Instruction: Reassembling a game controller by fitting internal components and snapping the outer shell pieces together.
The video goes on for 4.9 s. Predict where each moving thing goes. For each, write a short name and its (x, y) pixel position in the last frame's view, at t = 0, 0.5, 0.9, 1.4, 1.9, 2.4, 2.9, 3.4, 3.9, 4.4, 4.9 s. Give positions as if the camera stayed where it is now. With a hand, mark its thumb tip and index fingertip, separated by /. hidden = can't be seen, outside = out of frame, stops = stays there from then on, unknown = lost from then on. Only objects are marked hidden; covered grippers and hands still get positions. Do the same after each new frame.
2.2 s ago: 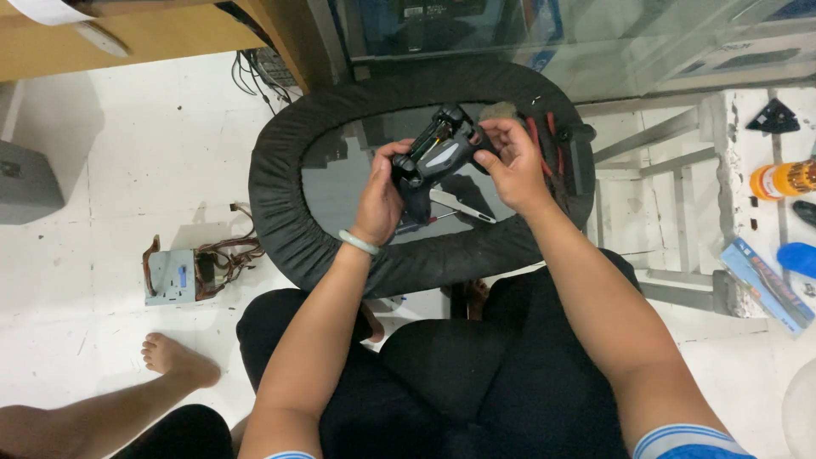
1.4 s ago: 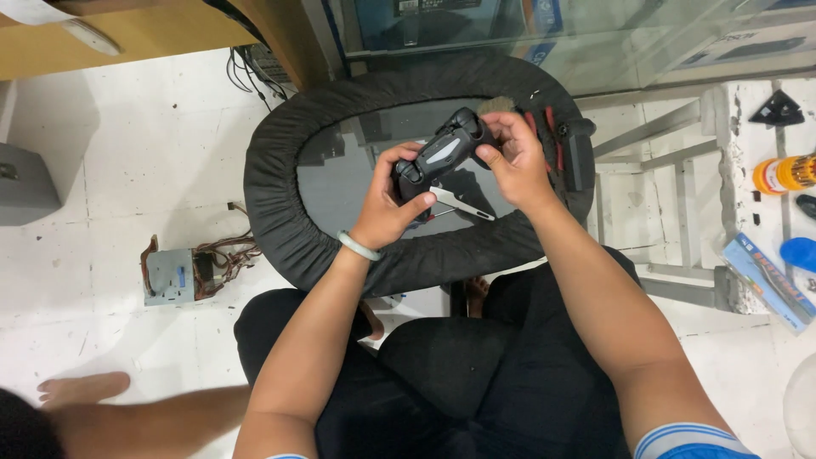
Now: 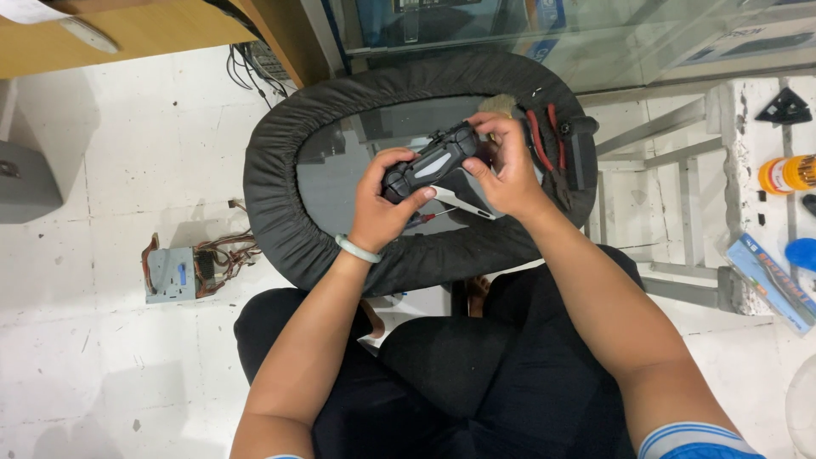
black game controller: (433, 163) (429, 192) (429, 201) (429, 209) (430, 222) (430, 229) (416, 197) (411, 182) (409, 183) (409, 188) (421, 195)
left hand: (434, 189)/(411, 156) (427, 210)/(417, 184) (426, 219)/(422, 201) (425, 231)/(420, 212) (416, 247)/(421, 245) (415, 258)/(407, 249) (412, 221)/(395, 183) (401, 205)/(386, 170) (401, 206)/(384, 172) (406, 211)/(389, 178) (416, 221)/(404, 192)
right hand: (465, 158)/(482, 124) (440, 208)/(446, 160) (440, 212)/(449, 170) (438, 222)/(457, 177) (446, 241)/(468, 207) (462, 257)/(474, 204) (429, 206)/(443, 184) (422, 194)/(442, 160) (422, 194)/(437, 161) (424, 192)/(434, 167) (426, 205)/(472, 137)

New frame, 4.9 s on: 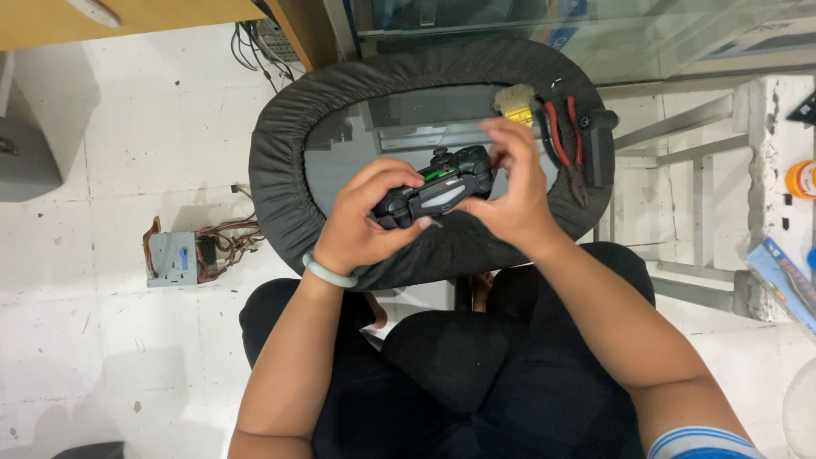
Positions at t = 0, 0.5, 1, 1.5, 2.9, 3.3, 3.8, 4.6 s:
black game controller: (436, 187) (447, 199) (444, 209) (438, 200) (457, 249) (444, 263) stops
left hand: (431, 215)/(420, 184) (442, 220)/(433, 196) (444, 232)/(431, 212) (438, 221)/(422, 200) (462, 334)/(450, 279) (444, 292)/(443, 250) (435, 298)/(447, 242) (455, 291)/(447, 218)
right hand: (440, 197)/(492, 128) (447, 220)/(467, 160) (449, 240)/(458, 171) (455, 216)/(458, 159) (498, 230)/(507, 226) (491, 240)/(486, 244) (485, 257)/(474, 254) (469, 246)/(459, 231)

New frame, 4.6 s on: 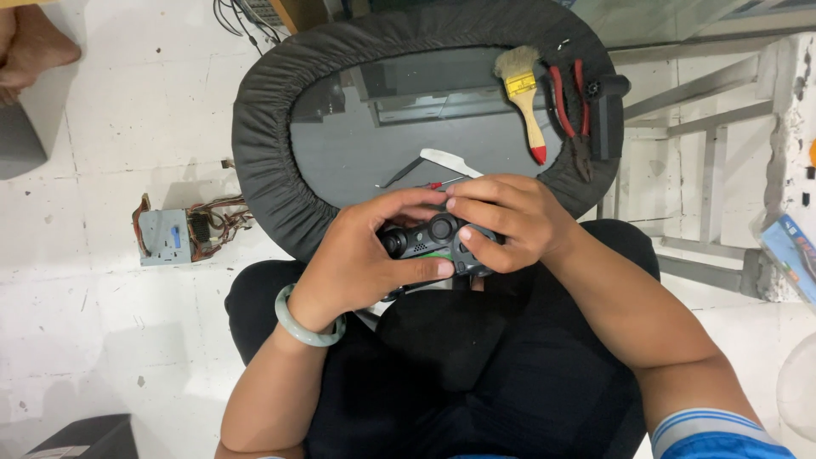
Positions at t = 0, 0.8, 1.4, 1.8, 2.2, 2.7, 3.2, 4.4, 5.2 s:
black game controller: (437, 246) (442, 170) (437, 179) (438, 181) (431, 160) (432, 161) (429, 159) (439, 166) (441, 158)
left hand: (451, 273)/(443, 194) (432, 202)/(407, 130) (414, 164)/(412, 155) (411, 153)/(415, 155) (398, 133)/(401, 163) (389, 136)/(404, 171) (377, 133)/(401, 163) (382, 142)/(392, 122) (350, 163)/(381, 118)
right hand: (467, 225)/(456, 208) (448, 199)/(478, 138) (443, 145)/(443, 163) (452, 142)/(444, 181) (517, 99)/(456, 107) (533, 140)/(469, 96) (468, 185)/(477, 99) (471, 147)/(472, 103) (491, 114)/(493, 93)

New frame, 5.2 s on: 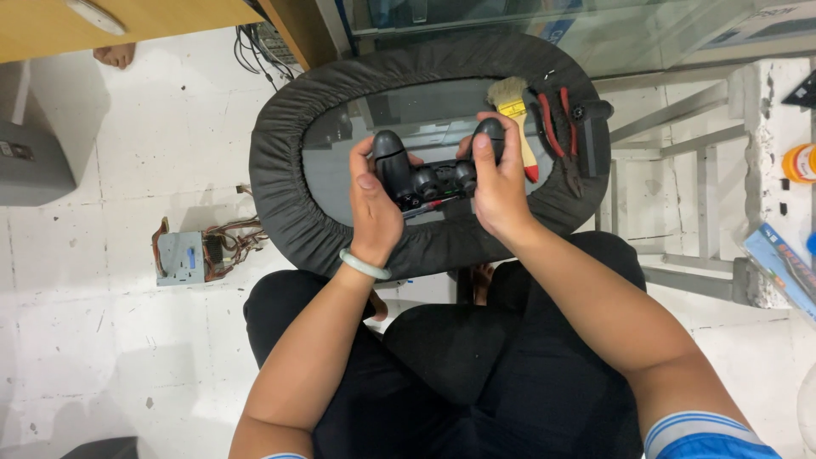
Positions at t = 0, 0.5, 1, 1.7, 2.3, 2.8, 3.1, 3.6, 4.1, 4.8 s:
black game controller: (437, 175) (436, 179) (431, 183) (437, 169) (417, 164) (429, 176) (435, 179) (437, 189) (442, 205) (428, 184)
left hand: (356, 179)/(384, 141) (381, 150)/(380, 131) (386, 147)/(388, 139) (403, 164)/(393, 128) (375, 143)/(382, 157) (353, 148)/(402, 165) (440, 229)/(404, 136) (431, 221)/(406, 165) (433, 239)/(410, 190) (414, 256)/(379, 126)
right hand: (482, 135)/(484, 117) (487, 120)/(466, 124) (479, 124)/(466, 139) (496, 121)/(477, 112) (482, 133)/(453, 123) (448, 197)/(454, 145) (460, 197)/(461, 150) (467, 216)/(471, 155) (470, 230)/(483, 166) (464, 232)/(495, 115)

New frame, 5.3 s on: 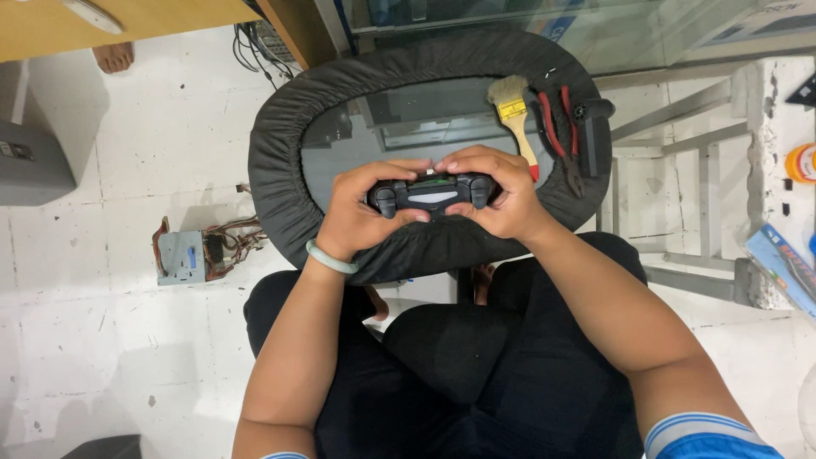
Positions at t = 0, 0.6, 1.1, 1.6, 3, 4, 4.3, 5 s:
black game controller: (432, 194) (432, 210) (432, 204) (429, 197) (380, 137) (348, 163) (376, 158) (367, 153)
small red-collared screwdriver: (431, 205) (431, 205) (431, 205) (431, 205) (431, 205) (491, 135) (484, 80) (457, 87)
left hand: (433, 218)/(417, 177) (437, 225)/(428, 202) (431, 219)/(423, 200) (435, 217)/(423, 183) (376, 134)/(374, 136) (342, 139)/(384, 134) (362, 126)/(401, 109) (334, 142)/(362, 127)
right hand: (438, 213)/(447, 170) (437, 227)/(449, 188) (440, 216)/(448, 184) (437, 210)/(431, 181) (447, 139)/(476, 79) (495, 122)/(515, 110) (511, 102)/(530, 94) (471, 114)/(455, 105)

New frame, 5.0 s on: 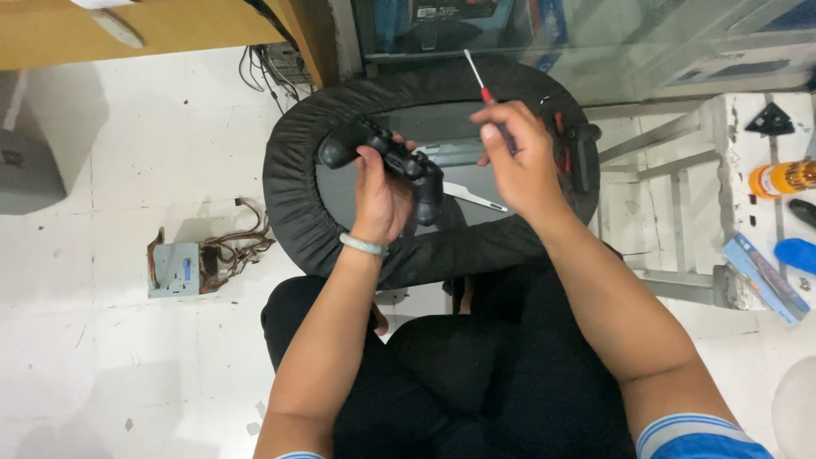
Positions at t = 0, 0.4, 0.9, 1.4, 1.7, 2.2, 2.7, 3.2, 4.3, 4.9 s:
black game controller: (389, 159) (402, 180) (410, 186) (411, 182) (431, 183) (430, 186) (431, 185) (430, 179) (433, 192) (442, 188)
small red-collared screwdriver: (487, 96) (432, 145) (437, 160) (464, 139) (481, 127) (462, 139) (459, 134) (465, 137) (455, 146) (473, 132)
left hand: (360, 147)/(385, 136) (402, 179)/(375, 140) (417, 185)/(394, 147) (391, 185)/(374, 135) (408, 196)/(406, 140) (411, 195)/(404, 159) (420, 196)/(408, 145) (421, 210)/(390, 133) (420, 221)/(401, 137) (433, 220)/(412, 146)
right hand: (488, 124)/(474, 117) (419, 204)/(427, 172) (421, 203)/(445, 196) (457, 152)/(426, 173) (472, 158)/(473, 145) (453, 173)/(449, 154) (444, 181)/(453, 171) (442, 208)/(445, 155) (451, 227)/(450, 175) (458, 192)/(458, 161)

